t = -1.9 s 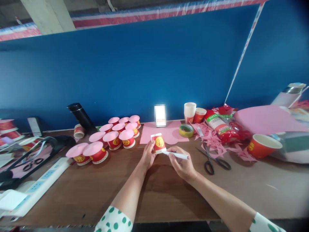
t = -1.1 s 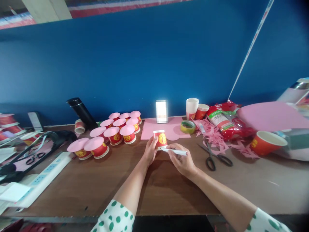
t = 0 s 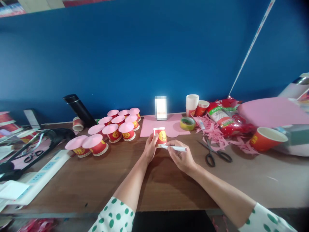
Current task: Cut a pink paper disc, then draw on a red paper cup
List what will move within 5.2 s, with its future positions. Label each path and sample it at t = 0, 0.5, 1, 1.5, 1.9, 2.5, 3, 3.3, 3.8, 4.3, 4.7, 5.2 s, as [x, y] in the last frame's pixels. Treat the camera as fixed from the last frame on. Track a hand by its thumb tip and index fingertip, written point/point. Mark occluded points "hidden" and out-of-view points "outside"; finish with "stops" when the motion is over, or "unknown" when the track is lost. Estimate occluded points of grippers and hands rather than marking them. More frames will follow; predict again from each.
white marker pen: [174, 148] [173, 148] [173, 147] [174, 148] [174, 147] [176, 146] [176, 145] [176, 145] [177, 145] stops

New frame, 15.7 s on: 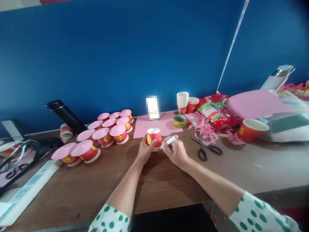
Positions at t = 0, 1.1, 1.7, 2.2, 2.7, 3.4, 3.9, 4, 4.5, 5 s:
left hand: [157, 140]/[155, 135] [156, 139]/[155, 136] [155, 139]/[155, 137] [154, 138]/[155, 136] [155, 139]/[154, 137] [153, 138]/[155, 137] [152, 137]/[154, 136] stops

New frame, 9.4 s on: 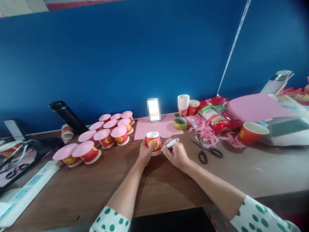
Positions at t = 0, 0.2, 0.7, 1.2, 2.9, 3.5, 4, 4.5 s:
right hand: [165, 147]/[165, 150] [165, 146]/[165, 149] [166, 146]/[166, 149] [165, 146]/[165, 149] [166, 143]/[162, 134] stops

